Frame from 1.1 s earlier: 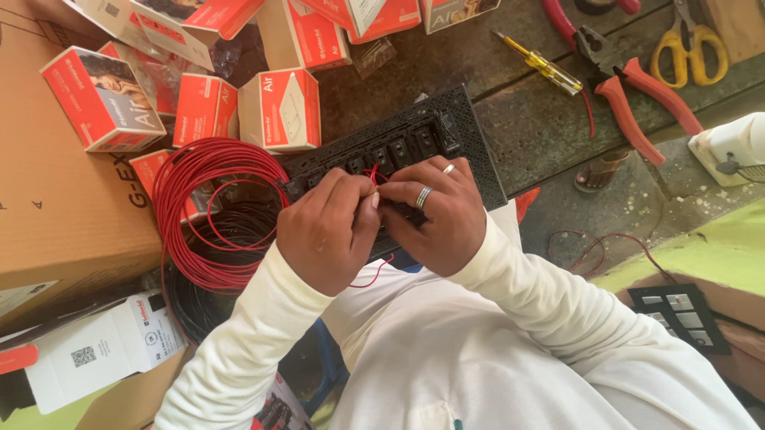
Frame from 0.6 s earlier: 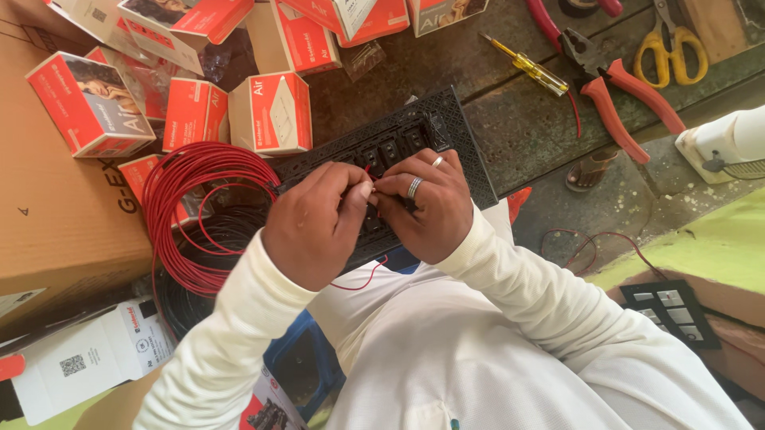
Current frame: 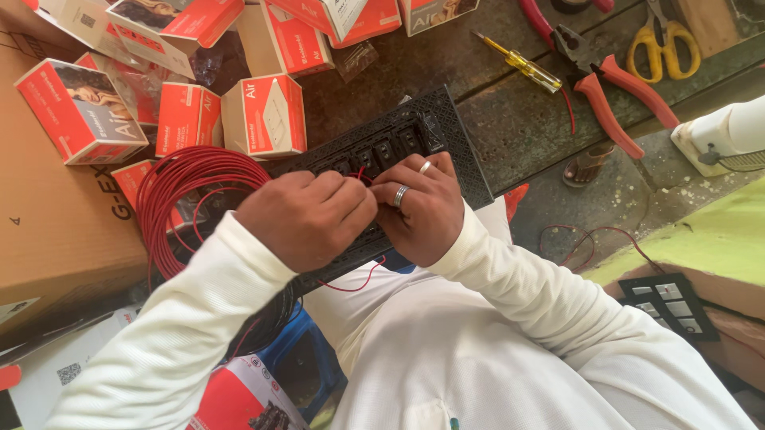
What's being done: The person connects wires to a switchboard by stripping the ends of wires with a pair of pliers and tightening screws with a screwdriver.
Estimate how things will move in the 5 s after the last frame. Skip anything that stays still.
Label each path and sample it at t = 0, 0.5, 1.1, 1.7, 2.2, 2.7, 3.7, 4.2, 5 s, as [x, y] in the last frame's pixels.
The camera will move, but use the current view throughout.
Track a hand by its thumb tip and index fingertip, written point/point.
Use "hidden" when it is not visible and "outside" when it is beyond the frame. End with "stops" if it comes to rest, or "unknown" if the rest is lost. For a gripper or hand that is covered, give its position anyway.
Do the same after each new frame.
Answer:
short red wire: [361, 178] [359, 189] [359, 185] [357, 191] [358, 189] [355, 194] [366, 191] [365, 182] [363, 178]
left hand: [355, 214]/[358, 201] [347, 215]/[341, 208] [345, 219]/[347, 208] [333, 223]/[344, 200] [344, 220]/[347, 209] [336, 206]/[337, 203] [356, 185]/[353, 169] [352, 198]/[357, 169] [360, 188]/[360, 170]
right hand: [379, 209]/[375, 201] [370, 212]/[362, 202] [374, 215]/[363, 204] [375, 214]/[359, 207] [368, 215]/[360, 208] [362, 214]/[362, 201] [374, 200]/[389, 171] [376, 199]/[394, 176] [388, 171]/[385, 158]

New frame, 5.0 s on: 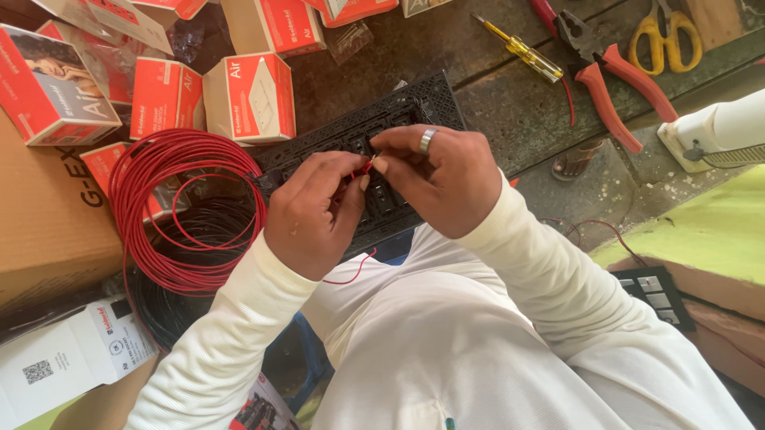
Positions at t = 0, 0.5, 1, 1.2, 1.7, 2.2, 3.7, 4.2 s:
short red wire: [362, 170] [395, 169] [375, 165] [367, 164] [347, 160] [349, 153] [345, 149] [342, 155]
yellow tester screwdriver: [521, 49] [521, 49] [521, 49] [521, 49] [521, 49] [521, 49] [502, 114] [440, 154]
left hand: [360, 181]/[360, 161] [390, 176]/[393, 173] [384, 164]/[381, 168] [385, 163]/[379, 156] [374, 189]/[382, 163] [364, 182]/[369, 170] [347, 181]/[353, 166] [341, 194]/[339, 179]
right hand: [389, 163]/[386, 148] [414, 171]/[413, 165] [399, 171]/[408, 175] [403, 161]/[408, 160] [402, 175]/[404, 173] [506, 95]/[507, 78] [515, 119]/[527, 115] [454, 147]/[450, 124]

